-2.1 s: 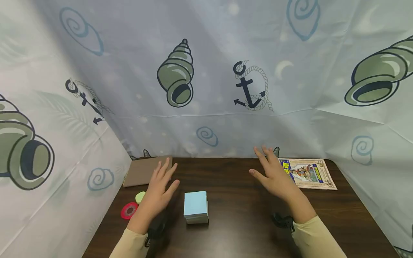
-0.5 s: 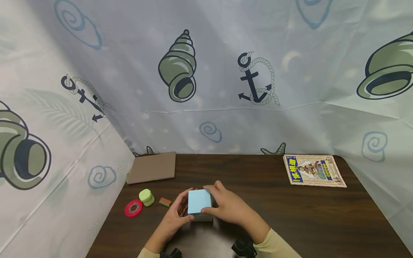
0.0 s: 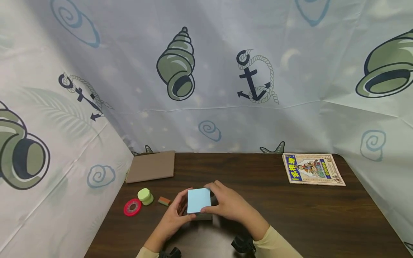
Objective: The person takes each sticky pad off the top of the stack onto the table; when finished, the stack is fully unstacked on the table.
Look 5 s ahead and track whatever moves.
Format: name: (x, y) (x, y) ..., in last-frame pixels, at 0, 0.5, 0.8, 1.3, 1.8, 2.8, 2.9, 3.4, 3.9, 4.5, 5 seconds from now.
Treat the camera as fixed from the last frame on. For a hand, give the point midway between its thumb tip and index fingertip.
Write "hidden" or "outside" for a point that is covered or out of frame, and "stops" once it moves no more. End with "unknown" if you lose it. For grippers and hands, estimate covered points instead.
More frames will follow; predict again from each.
blue sticky pad: (199, 201) (203, 197) (208, 190) (222, 172) (220, 164) (216, 167) stops
right hand: (197, 198) (201, 194) (207, 187) (224, 171) (219, 167) (213, 168) (213, 168) (213, 167) (218, 164) (211, 170) (204, 185)

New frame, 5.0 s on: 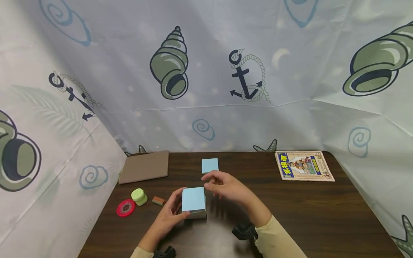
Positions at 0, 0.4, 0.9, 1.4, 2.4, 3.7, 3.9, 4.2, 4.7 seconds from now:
blue sticky pad: (194, 199) (194, 199) (194, 199) (193, 199) (198, 194) (217, 175) (222, 170) (231, 167) (231, 166)
right hand: (198, 183) (195, 190) (193, 196) (194, 196) (197, 189) (215, 170) (220, 168) (228, 166) (230, 167)

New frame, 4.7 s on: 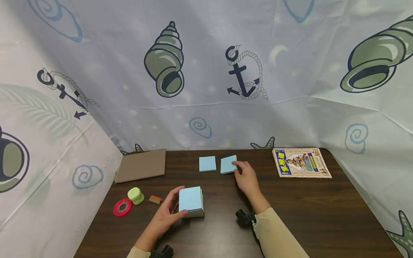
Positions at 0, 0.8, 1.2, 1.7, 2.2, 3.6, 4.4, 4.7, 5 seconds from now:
blue sticky pad: (190, 199) (190, 199) (190, 199) (190, 199) (190, 199) (191, 200) (193, 197) (197, 192) (202, 186)
right hand: (228, 165) (224, 169) (224, 169) (225, 165) (214, 165) (190, 197) (193, 195) (196, 189) (201, 181)

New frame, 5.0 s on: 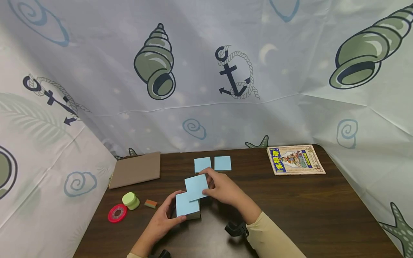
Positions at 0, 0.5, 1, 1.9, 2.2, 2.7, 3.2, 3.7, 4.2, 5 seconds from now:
blue sticky pad: (197, 188) (213, 176) (227, 166) (243, 162) stops
right hand: (196, 183) (210, 168) (225, 162) (242, 161) (240, 163) (239, 164) (239, 164) (234, 159) (212, 170) (187, 195)

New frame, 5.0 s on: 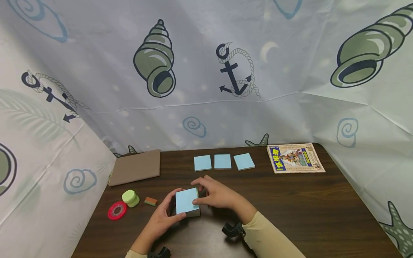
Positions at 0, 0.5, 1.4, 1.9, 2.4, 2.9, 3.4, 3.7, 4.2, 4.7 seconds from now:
blue sticky pad: (187, 201) (187, 201) (190, 198) (194, 192) (204, 177) stops
right hand: (187, 193) (185, 199) (189, 195) (192, 189) (201, 177) (202, 177) (200, 179) (199, 180) (200, 180) (196, 179)

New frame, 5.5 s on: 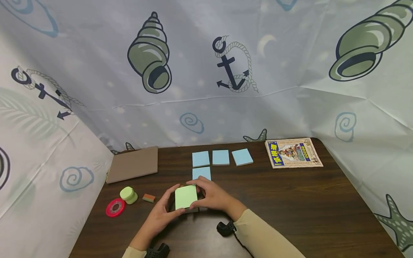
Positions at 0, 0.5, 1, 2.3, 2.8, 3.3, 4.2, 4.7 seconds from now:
green sticky pad: (186, 197) (186, 197) (190, 193) (221, 174) stops
right hand: (183, 195) (182, 195) (187, 190) (216, 170) (214, 173) (213, 173) (205, 173) (193, 186)

